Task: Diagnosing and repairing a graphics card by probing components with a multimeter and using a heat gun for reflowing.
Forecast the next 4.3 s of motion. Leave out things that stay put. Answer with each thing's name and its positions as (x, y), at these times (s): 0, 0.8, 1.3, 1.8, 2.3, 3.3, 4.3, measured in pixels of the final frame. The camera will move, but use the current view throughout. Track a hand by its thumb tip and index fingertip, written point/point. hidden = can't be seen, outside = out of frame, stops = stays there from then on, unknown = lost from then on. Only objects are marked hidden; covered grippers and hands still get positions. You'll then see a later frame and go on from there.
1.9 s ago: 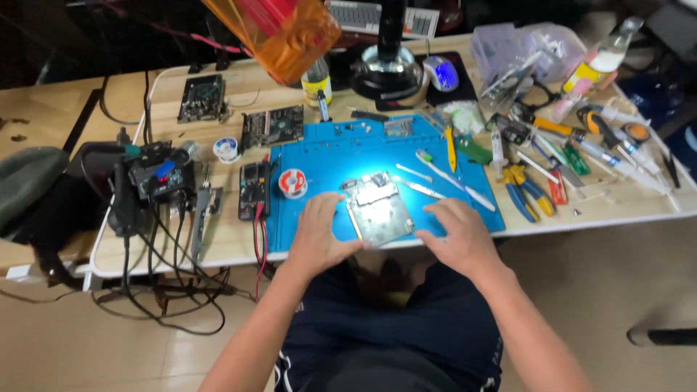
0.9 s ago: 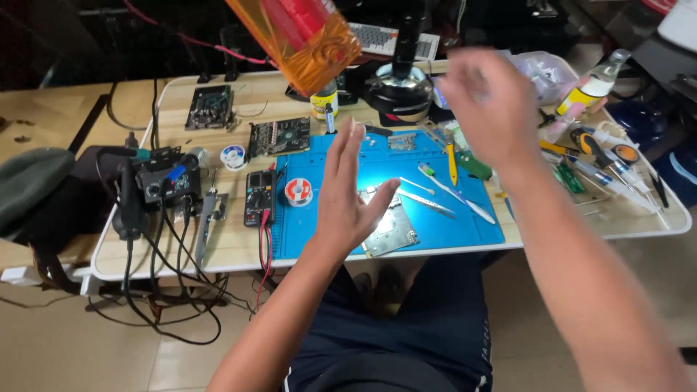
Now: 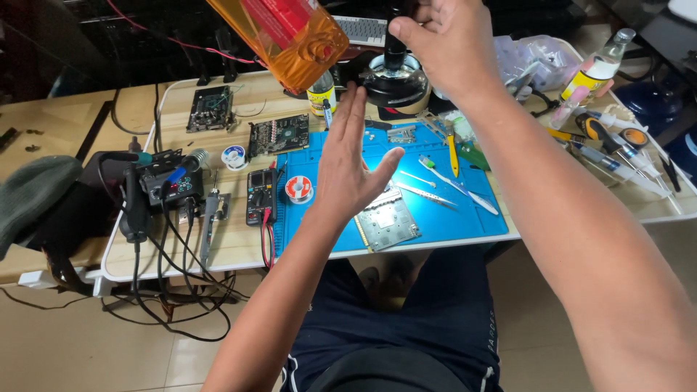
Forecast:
silver metal tweezers: (426, 195) (426, 195) (426, 195) (418, 189) (440, 189) (437, 174) (441, 174)
thin metal pick tool: (417, 179) (417, 179) (417, 179) (417, 179) (426, 164) (428, 157) (428, 157)
left hand: (401, 146)/(362, 86) (408, 141)/(365, 81) (403, 145)/(361, 83) (372, 263)/(353, 213) (382, 259)/(359, 201) (380, 241)/(361, 197) (379, 246)/(358, 200)
right hand: (393, 23)/outside (394, 24)/outside (397, 31)/(401, 9) (429, 182)/(428, 171) (438, 191)/(441, 178) stops

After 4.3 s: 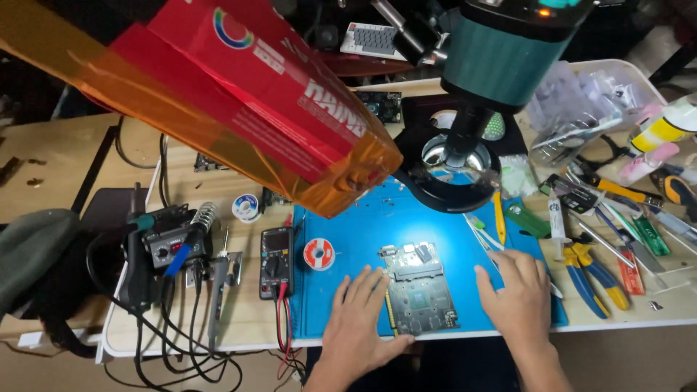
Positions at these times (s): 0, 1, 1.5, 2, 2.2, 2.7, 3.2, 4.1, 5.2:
black digital multimeter: (276, 262) (276, 262) (276, 262) (274, 256) (260, 268) (321, 349) outside outside outside
red and black test probes: (292, 223) (292, 223) (292, 223) (292, 223) (292, 223) (292, 223) (287, 241) hidden hidden
left hand: (413, 338)/(388, 277) (406, 330)/(385, 275) (366, 307)/(358, 284) (296, 276)/(250, 241) (285, 292)/(244, 262) outside/(290, 334) (295, 260)/(276, 255) unknown
right hand: (482, 267)/(490, 253) (483, 262)/(484, 250) (491, 265)/(492, 257) (492, 266)/(493, 257) (505, 265)/(505, 260) (333, 360)/(315, 339) outside/(361, 380) outside (669, 346)/(688, 336)

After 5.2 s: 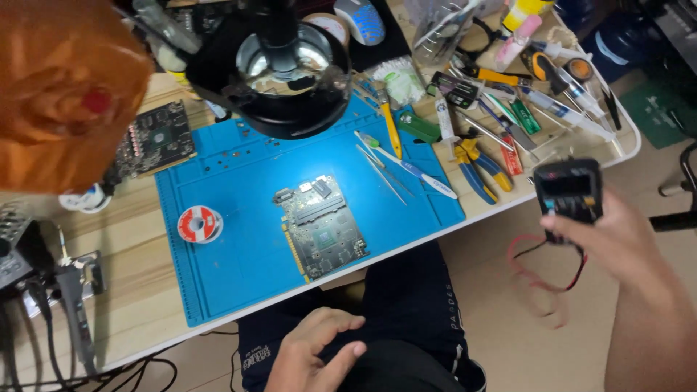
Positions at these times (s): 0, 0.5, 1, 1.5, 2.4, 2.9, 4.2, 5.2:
black digital multimeter: (570, 200) (516, 129) (499, 127) (498, 135) stops
small graphics card with gold connector: (321, 228) (321, 228) (321, 228) (321, 228) (325, 229) (328, 223) (323, 214) (324, 213)
left hand: (363, 338)/(366, 322) (300, 336)/(299, 314) (313, 296)/(282, 271) (324, 293)/(291, 255) (321, 282)/(295, 247) (320, 270)/(297, 239) (319, 261)/(294, 232) (322, 266)/(297, 236)
right hand: (544, 222)/(558, 208) (501, 146)/(521, 120) (492, 142)/(519, 103) (491, 151)/(522, 114) (361, 260)/(365, 229) (363, 256)/(365, 222) (361, 247)/(362, 210) (364, 242)/(364, 206)

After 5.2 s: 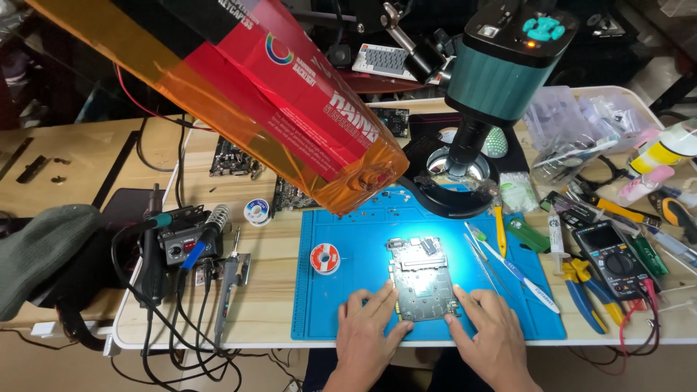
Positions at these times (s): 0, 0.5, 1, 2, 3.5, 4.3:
black hot air gun: (151, 270) (151, 270) (151, 270) (151, 270) (148, 263) outside
left hand: (410, 324)/(396, 290) (410, 324)/(397, 293) (410, 324)/(401, 297) (409, 325)/(399, 295) (159, 274)/(145, 294) outside
right hand: (450, 318)/(457, 285) (452, 317)/(458, 286) (454, 316)/(459, 286) (454, 318)/(464, 284) (478, 319)/(482, 309) (447, 357)/(453, 335)

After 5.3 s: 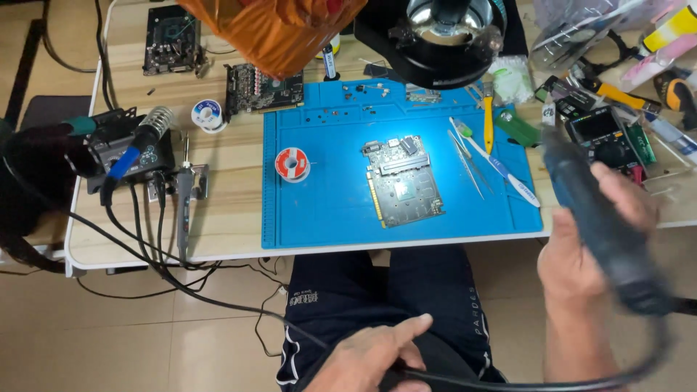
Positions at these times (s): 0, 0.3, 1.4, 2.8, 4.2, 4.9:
black hot air gun: (599, 218) (551, 150) (514, 140) (526, 127) (503, 129) (555, 141)
left hand: (425, 381)/(431, 314) (405, 319)/(412, 277) (398, 243)/(377, 188) (397, 228)/(375, 182) (396, 226)/(376, 179) (399, 228)/(374, 176)
right hand: (555, 210)/(600, 178) (491, 153)/(496, 126) (463, 154)/(479, 132) (473, 137)/(475, 131) (461, 152)/(475, 128) (503, 142)/(505, 114)

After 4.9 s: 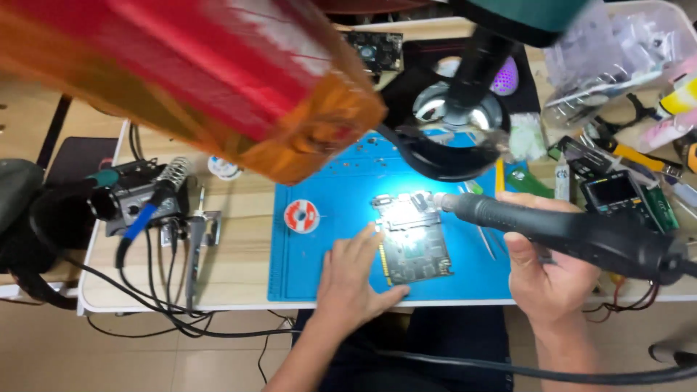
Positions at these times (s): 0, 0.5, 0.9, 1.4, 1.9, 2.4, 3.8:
black hot air gun: (566, 232) (564, 204) (510, 189) (517, 199) (516, 200) (556, 278) (482, 283)
left hand: (406, 290)/(382, 235) (392, 268)/(379, 234) (374, 241)/(370, 214) (371, 234)/(366, 217) (378, 236)/(374, 221) (384, 251)/(371, 224) (399, 291)/(380, 243)
right hand: (511, 234)/(514, 200) (507, 216)/(510, 185) (465, 208)/(484, 187) (463, 210)/(486, 190) (466, 212)/(489, 191) (504, 256)/(530, 226) (450, 300)/(462, 288)

